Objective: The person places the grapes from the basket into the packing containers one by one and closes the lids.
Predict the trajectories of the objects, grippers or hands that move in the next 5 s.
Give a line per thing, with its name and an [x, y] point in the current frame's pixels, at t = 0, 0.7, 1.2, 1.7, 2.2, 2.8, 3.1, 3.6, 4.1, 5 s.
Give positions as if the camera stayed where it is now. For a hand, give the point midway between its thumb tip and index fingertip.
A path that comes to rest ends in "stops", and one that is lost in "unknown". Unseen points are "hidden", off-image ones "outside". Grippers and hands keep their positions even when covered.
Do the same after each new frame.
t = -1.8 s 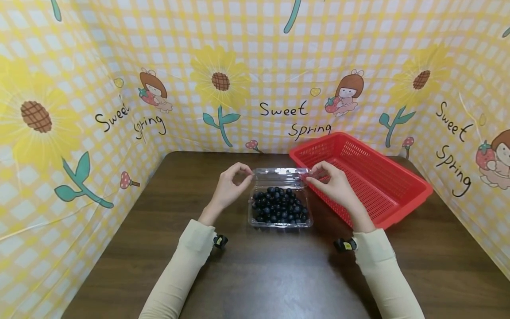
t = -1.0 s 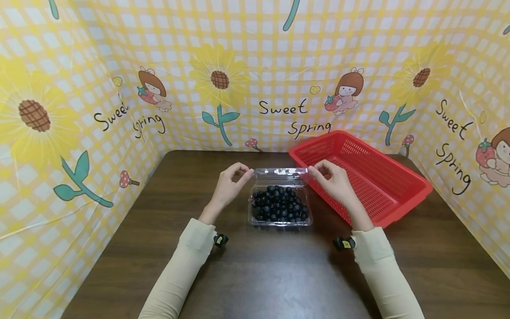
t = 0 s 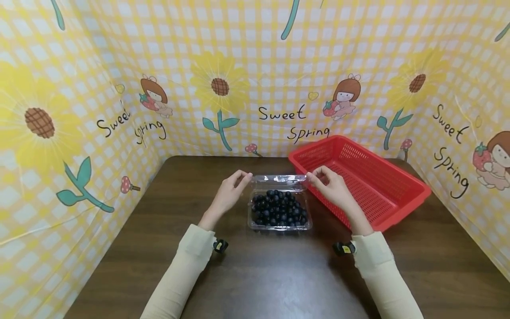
left hand: [243, 177] [243, 178] [243, 182] [244, 183] [244, 185] [244, 190] [244, 191] [243, 193] [244, 195] [244, 199]
right hand: [300, 177] [298, 179] [297, 181] [297, 183] [297, 185] [297, 189] [297, 191] [298, 195] [297, 198] [296, 203]

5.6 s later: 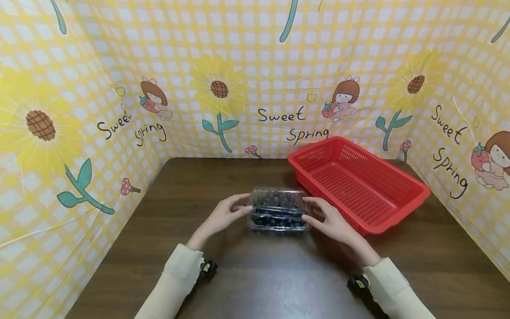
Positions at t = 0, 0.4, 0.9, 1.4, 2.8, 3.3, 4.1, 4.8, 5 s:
left hand: [243, 201] [242, 202] [243, 207] stops

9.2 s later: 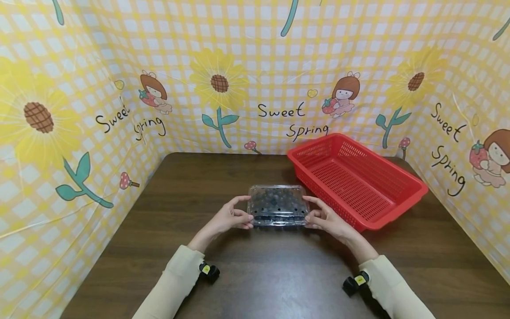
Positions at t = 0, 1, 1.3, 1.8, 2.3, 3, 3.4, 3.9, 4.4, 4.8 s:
left hand: [243, 206] [243, 206] [243, 207] [243, 206] [244, 206] [242, 205] [242, 205] [241, 202] [243, 196] [243, 191]

